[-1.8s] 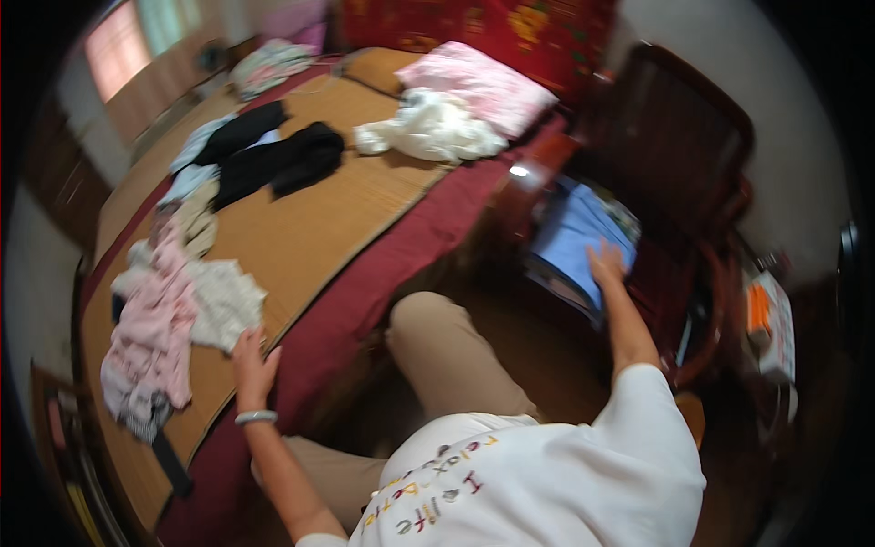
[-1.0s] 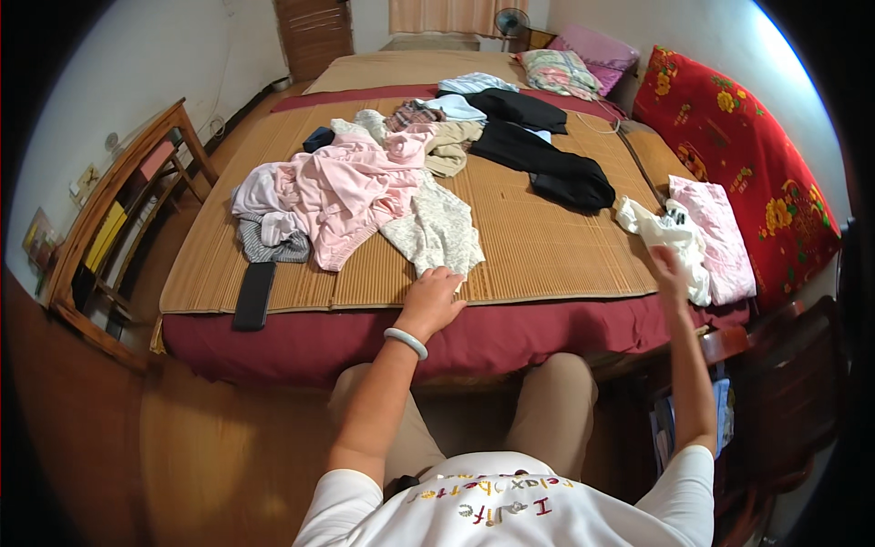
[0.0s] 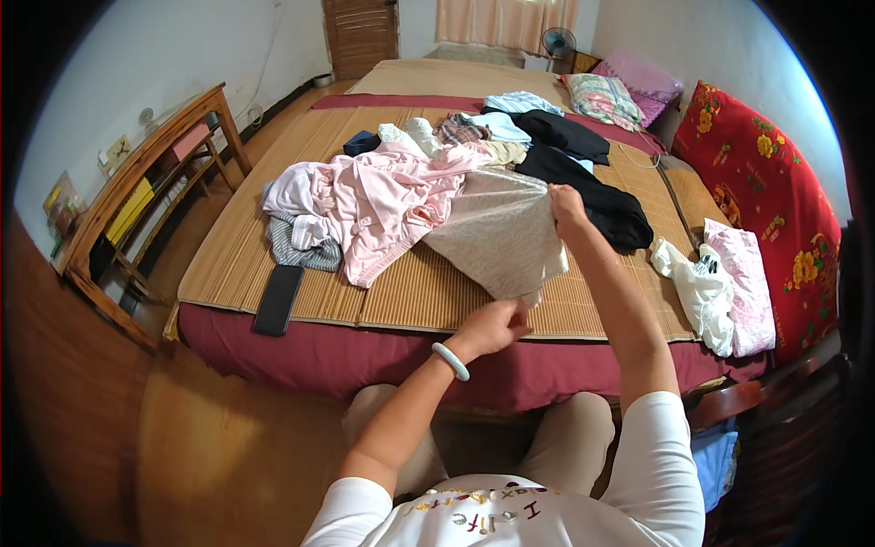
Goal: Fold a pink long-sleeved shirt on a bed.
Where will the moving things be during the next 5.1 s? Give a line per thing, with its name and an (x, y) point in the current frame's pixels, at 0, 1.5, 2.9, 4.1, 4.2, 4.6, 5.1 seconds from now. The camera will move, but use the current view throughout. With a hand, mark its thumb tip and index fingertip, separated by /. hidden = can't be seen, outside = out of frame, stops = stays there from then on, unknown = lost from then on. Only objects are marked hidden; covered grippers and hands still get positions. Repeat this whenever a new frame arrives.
pink long-sleeved shirt: (417, 185) (482, 227) (487, 314) (497, 318) (496, 346) (495, 341) (574, 149)
white patterned garment: (499, 230) (455, 222) stops
left hand: (529, 324)/(518, 318) (427, 262)/(424, 260) (411, 261)/(406, 256) (332, 289)/(351, 277) (356, 320)/(383, 309) (388, 269)/(413, 278) (326, 81)/(364, 76)
right hand: (545, 183)/(542, 189) (540, 183)/(537, 190) (530, 304)/(537, 309) (634, 317)/(620, 310) (618, 333)/(598, 330) (580, 323)/(569, 326) (733, 170)/(730, 163)

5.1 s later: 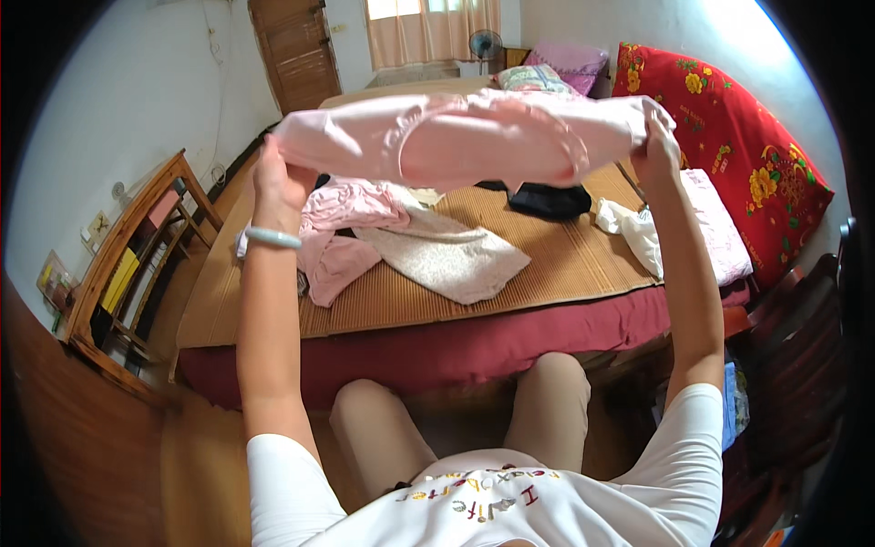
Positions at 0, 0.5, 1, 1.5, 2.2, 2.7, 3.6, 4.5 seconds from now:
pink long-sleeved shirt: (465, 137) (479, 291) (481, 288) (479, 297) (474, 297) (461, 298) (461, 298) (466, 311)
left hand: (267, 134)/(296, 123) (354, 326)/(372, 318) (399, 352)/(400, 348) (379, 351)/(387, 346) (398, 373)/(397, 367) (432, 378)/(429, 354) (453, 385)/(455, 367) (442, 399)/(439, 393)
right hand: (645, 109)/(643, 104) (608, 330)/(595, 326) (580, 339)/(578, 337) (597, 350)/(598, 342) (596, 347)/(604, 330) (473, 369)/(468, 322) (464, 386)/(456, 345) (555, 334)/(545, 331)

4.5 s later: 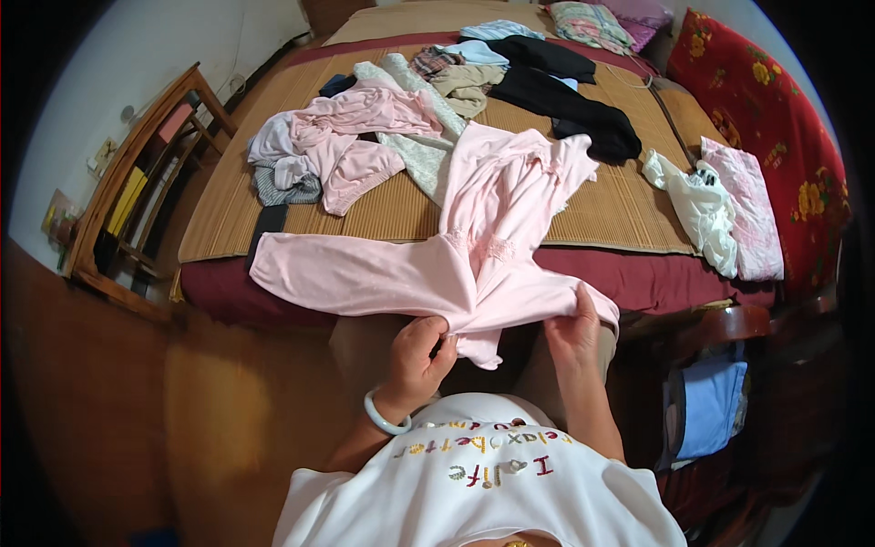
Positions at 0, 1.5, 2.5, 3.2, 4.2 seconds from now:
pink long-sleeved shirt: (492, 239) (439, 259) (455, 225) (468, 185) (419, 247)
left hand: (454, 337)/(452, 330) (452, 391)/(450, 387) (393, 360)/(394, 352) (240, 197)/(249, 175) (528, 231)/(516, 148)
right hand: (583, 281)/(572, 276) (271, 287)/(265, 243) (464, 5)/(470, 13) (672, 116)/(674, 124) (540, 204)/(527, 181)

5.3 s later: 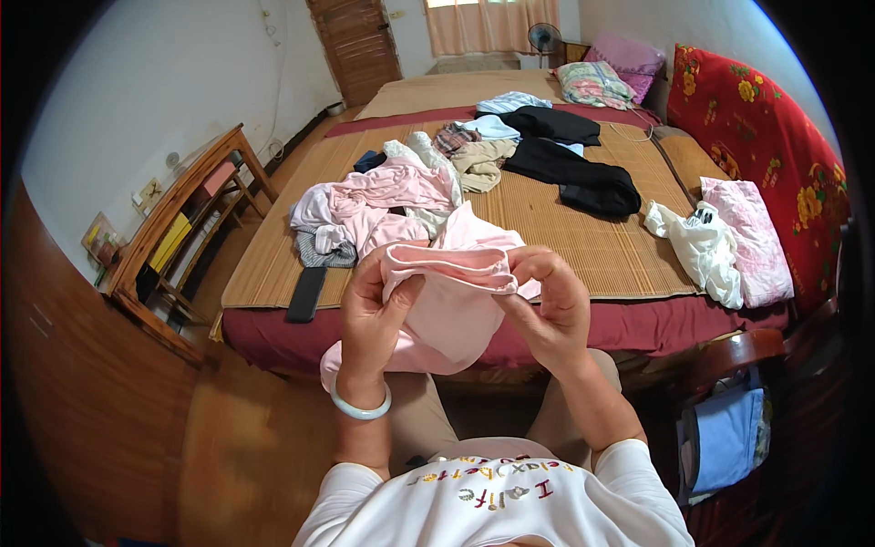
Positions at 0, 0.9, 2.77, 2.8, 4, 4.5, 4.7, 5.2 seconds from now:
pink long-sleeved shirt: (444, 294) (423, 313) (433, 341) (432, 341) (442, 333) (500, 251) (497, 256) (487, 339)
left hand: (419, 276)/(412, 243) (187, 370)/(186, 353) (133, 432)/(131, 423) (135, 431)/(132, 422) (108, 374)/(113, 358) (86, 170)/(86, 168) unknown
right hand: (498, 296)/(512, 283) (539, 283)/(542, 274) (624, 288)/(623, 280) (612, 274)/(611, 267) (579, 227)/(576, 217) (649, 160)/(648, 147) (678, 169)/(671, 157) (733, 224)/(721, 216)

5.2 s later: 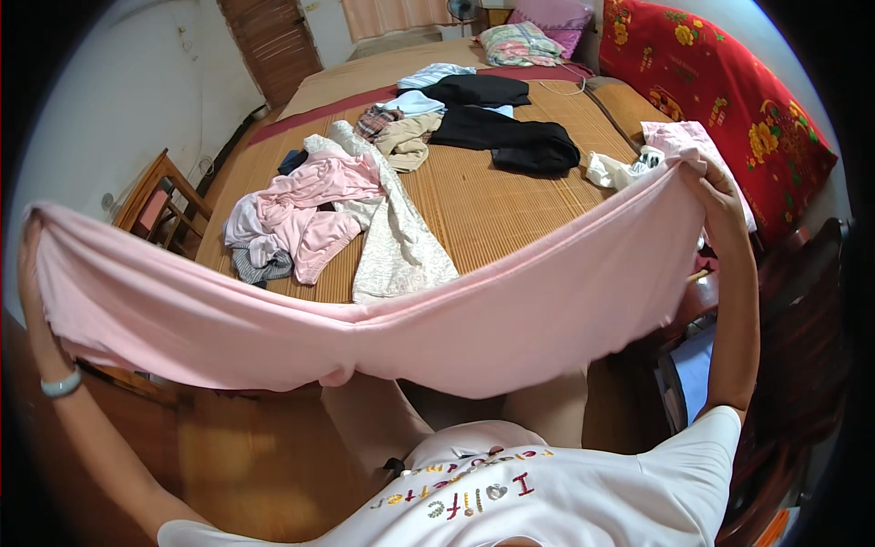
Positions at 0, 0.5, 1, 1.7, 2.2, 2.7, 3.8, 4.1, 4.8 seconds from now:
pink long-sleeved shirt: (417, 342) (361, 159) (424, 209) (450, 257) (440, 265) (443, 267) (431, 261) (445, 263) (469, 254)
right hand: (685, 168)/(670, 160) (580, 42)/(583, 43) (574, 230)/(567, 224) (607, 290)/(602, 282) (565, 203)/(566, 193) (556, 211)/(561, 209) (566, 199)/(578, 202) (567, 200)/(579, 203) (492, 215)/(496, 214)

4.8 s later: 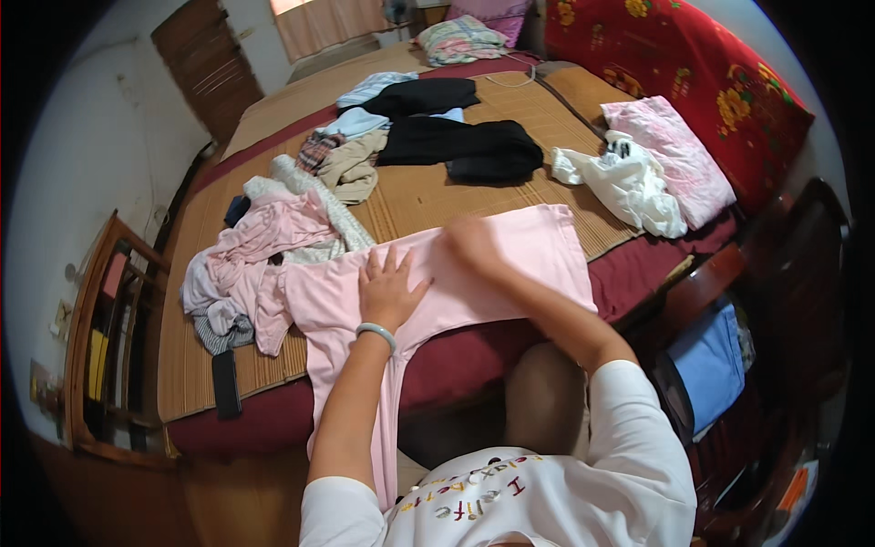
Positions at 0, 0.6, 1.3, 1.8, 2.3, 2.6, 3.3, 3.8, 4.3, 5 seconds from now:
pink long-sleeved shirt: (431, 287) (430, 282) (406, 298) (408, 300) (390, 303) (387, 310) (376, 324) (366, 333) (385, 319) (413, 290)
right hand: (447, 239)/(451, 237) (500, 240)/(516, 216) (522, 232)/(535, 210) (523, 233)/(535, 211) (524, 231)/(534, 209) (527, 230)/(537, 210) (338, 340)/(324, 313) (324, 365)/(309, 340) (347, 360)/(345, 370) (364, 285)/(360, 290)

